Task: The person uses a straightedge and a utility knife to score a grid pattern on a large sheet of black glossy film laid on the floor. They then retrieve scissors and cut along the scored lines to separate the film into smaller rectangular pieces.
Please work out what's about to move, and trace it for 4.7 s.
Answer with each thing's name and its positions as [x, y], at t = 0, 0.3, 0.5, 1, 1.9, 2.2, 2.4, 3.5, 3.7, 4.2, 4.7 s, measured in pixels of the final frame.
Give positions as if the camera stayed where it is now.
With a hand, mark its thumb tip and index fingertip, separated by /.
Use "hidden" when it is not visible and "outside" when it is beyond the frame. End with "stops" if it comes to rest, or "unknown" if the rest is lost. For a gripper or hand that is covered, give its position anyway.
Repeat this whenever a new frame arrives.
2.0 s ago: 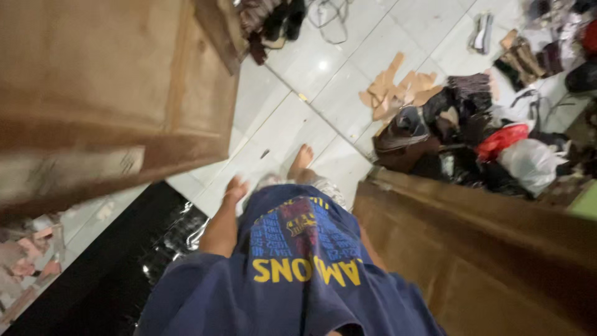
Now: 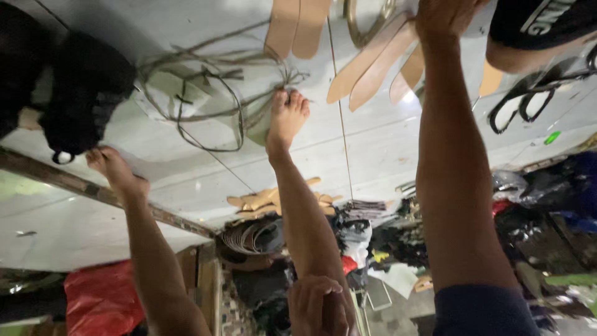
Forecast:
large red-handled scissors: hidden hidden [365, 75] outside outside outside outside outside outside outside outside
left hand: [221, 204]/[217, 184] [291, 267]/[287, 247] [329, 291]/[325, 274] outside outside outside outside outside outside outside outside

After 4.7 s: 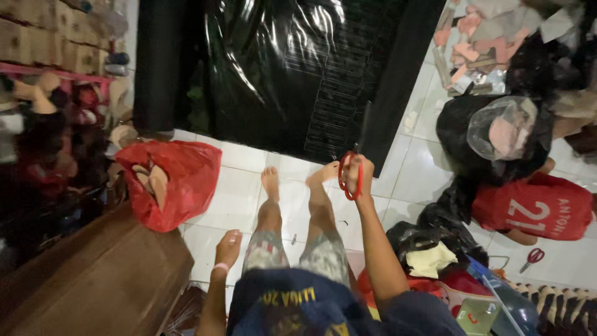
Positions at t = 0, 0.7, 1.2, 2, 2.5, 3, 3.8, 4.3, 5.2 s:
large red-handled scissors: [356, 152] [329, 109] [315, 157] [303, 186] [302, 186] [303, 183] [307, 170] [309, 161] [313, 150]
large black glossy film sheet: [285, 70] [285, 70] [283, 114] [286, 134] stops
left hand: [244, 228]/[241, 225] [289, 152]/[285, 146] [297, 157]/[297, 151] [302, 170]/[303, 168] [302, 169]/[302, 167] [300, 171]/[301, 169] stops
right hand: [359, 156]/[348, 168] [337, 108]/[321, 111] [321, 166]/[314, 163] [304, 186]/[297, 194] [302, 186]/[298, 193] [301, 183]/[299, 189] [304, 173]/[304, 176] [308, 163]/[304, 170] [314, 150]/[309, 160]

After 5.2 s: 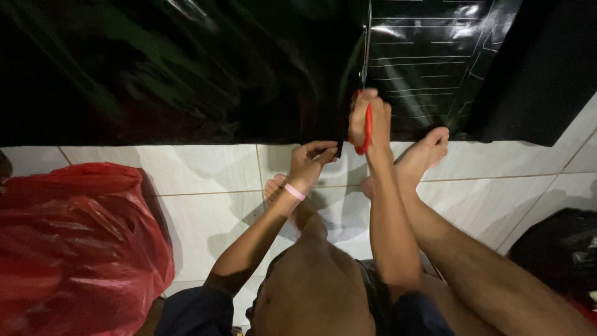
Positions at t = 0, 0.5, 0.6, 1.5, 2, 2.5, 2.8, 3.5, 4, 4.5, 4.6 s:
large red-handled scissors: [364, 88] [365, 54] [366, 47] outside outside outside outside [467, 11] outside outside outside
large black glossy film sheet: [285, 65] [285, 47] [284, 45] [282, 40] [278, 37] [279, 32] [281, 28] outside outside outside outside
left hand: [334, 150]/[335, 144] [332, 149]/[333, 144] [332, 149]/[332, 144] [330, 152]/[331, 146] [330, 151]/[331, 145] [332, 151]/[333, 145] [332, 151]/[333, 145] [268, 160]/[268, 150] [180, 120]/[141, 96] outside outside
right hand: [369, 90]/[356, 114] [371, 59]/[357, 98] [372, 49]/[359, 92] outside/[363, 53] outside/[370, 26] outside outside outside/[473, 55] outside outside outside

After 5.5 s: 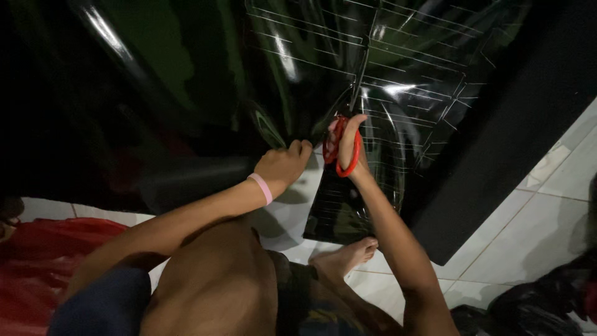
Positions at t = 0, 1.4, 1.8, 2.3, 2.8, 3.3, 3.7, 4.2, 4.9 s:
large red-handled scissors: [350, 114] [385, 103] [387, 102] [387, 96] [376, 91] [361, 84] [353, 76] [341, 69] [308, 60]
large black glossy film sheet: [303, 75] [301, 68] [298, 71] [296, 73] [291, 72] [286, 68] [275, 63] [272, 61] [262, 55]
left hand: [294, 160]/[301, 141] [286, 164]/[294, 151] [287, 171]/[299, 152] [293, 167]/[303, 150] [296, 168]/[308, 151] [297, 166]/[309, 150] [301, 156]/[308, 147] [301, 161]/[311, 149] [305, 162]/[313, 147]
right hand: [366, 115]/[333, 132] [389, 108]/[399, 126] [395, 101]/[410, 125] [387, 110]/[411, 119] [380, 106]/[396, 105] [363, 100]/[389, 104] [352, 92]/[382, 95] [337, 84]/[370, 86] [303, 74]/[340, 79]

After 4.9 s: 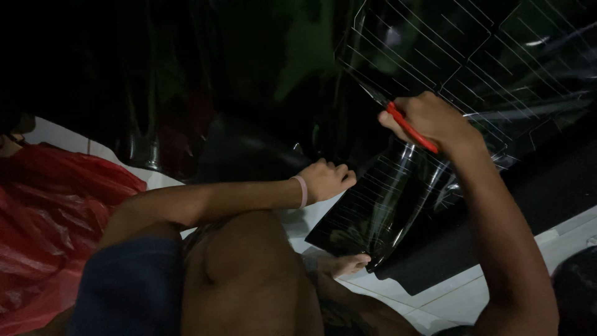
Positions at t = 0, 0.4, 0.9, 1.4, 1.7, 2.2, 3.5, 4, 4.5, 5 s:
large red-handled scissors: [384, 103] [382, 99] [411, 121] [411, 114] [334, 120] [301, 122] [316, 94] [331, 68] [349, 41] [355, 24]
large black glossy film sheet: [331, 70] [328, 67] [335, 76] [327, 40] [324, 20] [313, 36] [311, 46] [308, 41] [308, 39] [306, 29]
left hand: [334, 181]/[346, 171] [332, 181]/[346, 171] [283, 173]/[281, 148] [268, 103]/[251, 54] [273, 97]/[288, 56] [264, 126]/[280, 85] [269, 123]/[284, 93] [266, 121]/[285, 94] [267, 124]/[287, 92] outside
right hand: [378, 117]/[403, 128] [371, 110]/[403, 130] [416, 119]/[414, 150] [426, 107]/[392, 133] [341, 123]/[309, 132] [299, 126]/[279, 136] [314, 93]/[299, 109] [336, 63]/[312, 97] [356, 37]/[321, 70] [359, 19]/[330, 61]

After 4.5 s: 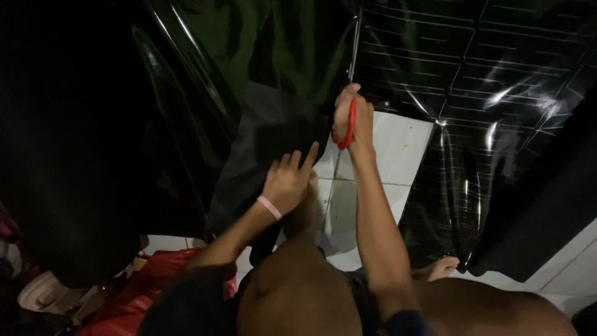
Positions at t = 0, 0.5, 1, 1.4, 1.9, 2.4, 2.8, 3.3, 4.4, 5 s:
large red-handled scissors: [351, 84] [350, 69] [352, 51] [358, 34] [349, 52] [357, 22] outside outside outside outside
left hand: [309, 173]/[315, 143] [280, 49]/[258, 7] [266, 69]/[247, 31] outside outside outside outside outside outside outside
right hand: [355, 81]/[337, 114] [352, 67]/[341, 103] [352, 48]/[343, 91] [363, 27]/[346, 77] [348, 54]/[339, 78] [359, 10]/[343, 55] outside/[350, 23] outside outside outside

